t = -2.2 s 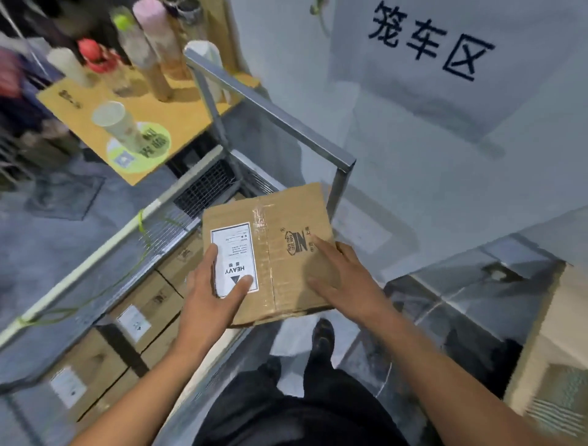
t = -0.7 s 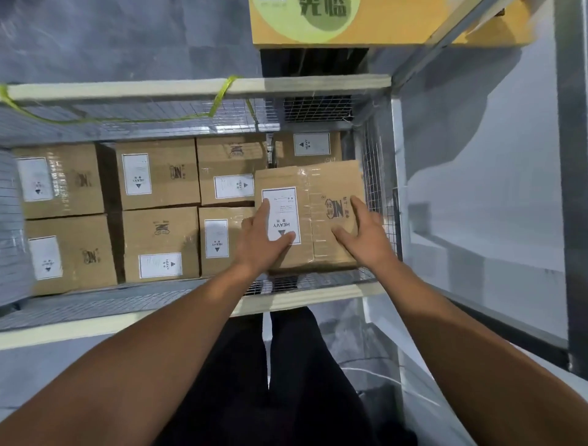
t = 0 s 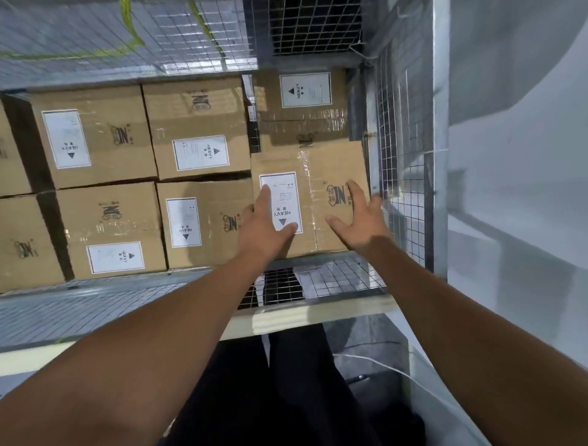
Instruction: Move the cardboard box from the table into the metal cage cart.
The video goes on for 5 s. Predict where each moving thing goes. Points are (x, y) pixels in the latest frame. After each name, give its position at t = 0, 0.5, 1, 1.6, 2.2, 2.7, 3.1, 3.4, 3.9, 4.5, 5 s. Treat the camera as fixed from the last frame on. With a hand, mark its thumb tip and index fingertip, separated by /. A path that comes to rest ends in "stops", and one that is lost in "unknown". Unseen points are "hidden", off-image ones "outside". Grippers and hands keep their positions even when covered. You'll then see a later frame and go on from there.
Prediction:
left hand: (295, 225)/(263, 186) (293, 231)/(268, 192) (285, 227)/(268, 194) (297, 226)/(246, 137) unknown
right hand: (326, 215)/(351, 179) (321, 224)/(343, 184) (319, 229)/(331, 196) (346, 246)/(382, 189) unknown

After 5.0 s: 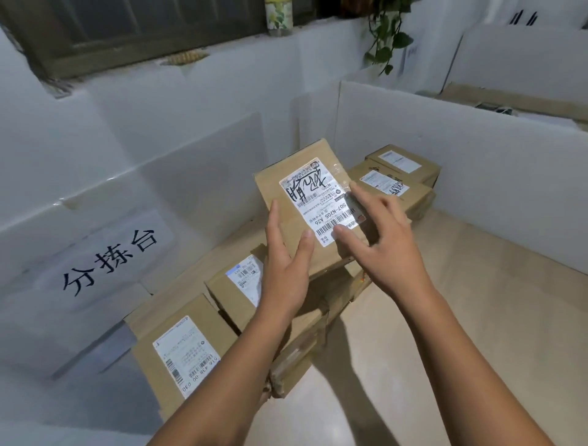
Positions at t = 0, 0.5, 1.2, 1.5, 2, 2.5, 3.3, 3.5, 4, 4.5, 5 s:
small cardboard box with handwriting on label: (311, 207) outside hidden hidden hidden hidden hidden hidden hidden hidden hidden
left hand: (309, 227)/(275, 197) outside unknown
right hand: (339, 227)/(355, 182) outside unknown

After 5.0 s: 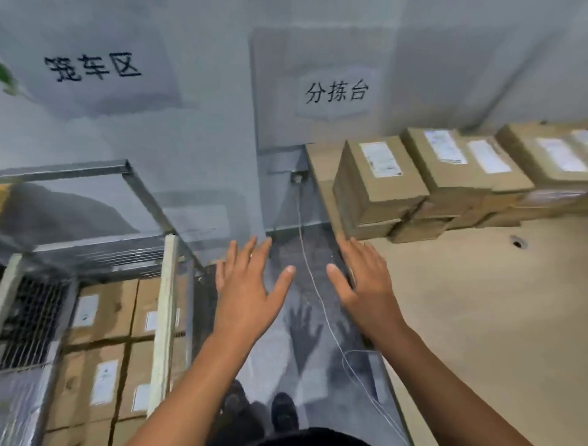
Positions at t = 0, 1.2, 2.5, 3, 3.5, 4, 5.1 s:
cardboard box with white shipping label: (381, 175) (395, 147) (220, 249) outside outside outside outside
left hand: (289, 267)/(268, 238) (397, 175)/(370, 151) (224, 263)/(174, 239) outside unknown
right hand: (331, 266)/(339, 235) (414, 168)/(420, 156) (248, 250)/(239, 200) outside outside outside outside

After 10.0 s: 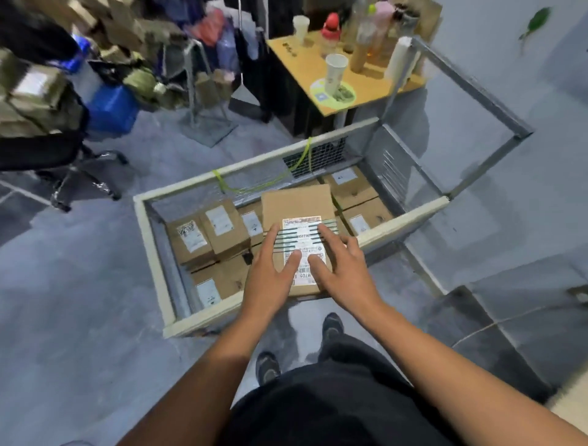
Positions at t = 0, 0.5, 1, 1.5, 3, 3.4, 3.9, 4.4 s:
small cardboard box with green striped tape: (300, 239) (262, 209) (284, 178) (268, 208) (258, 213) stops
left hand: (296, 250)/(278, 221) (261, 219)/(240, 202) (281, 179)/(266, 170) (266, 208)/(253, 204) (279, 166)/(261, 158) (283, 163)/(272, 139) (400, 181)/(395, 147) outside
right hand: (313, 257)/(321, 225) (275, 219)/(276, 194) (292, 182)/(293, 167) (275, 209)/(275, 199) (303, 163)/(307, 155) (304, 162)/(316, 144) (436, 196)/(461, 181) outside

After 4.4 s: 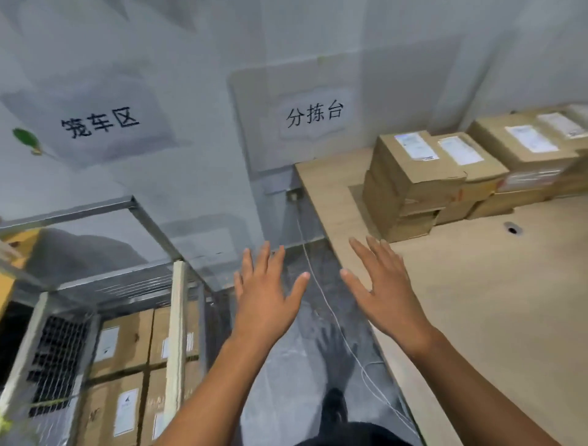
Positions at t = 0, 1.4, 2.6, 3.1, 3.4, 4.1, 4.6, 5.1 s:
cardboard box with blue-marked label: (418, 163) (418, 134) (365, 184) (180, 235) outside outside outside outside
left hand: (305, 272)/(281, 244) (429, 167)/(406, 150) (350, 218)/(325, 187) (204, 261)/(166, 237) (58, 344)/outside outside (31, 445)/outside outside
right hand: (347, 270)/(352, 237) (446, 175)/(458, 161) (362, 226)/(368, 193) (224, 253)/(214, 219) (84, 326)/(67, 295) outside (40, 424)/(27, 424) (88, 440)/(72, 440)

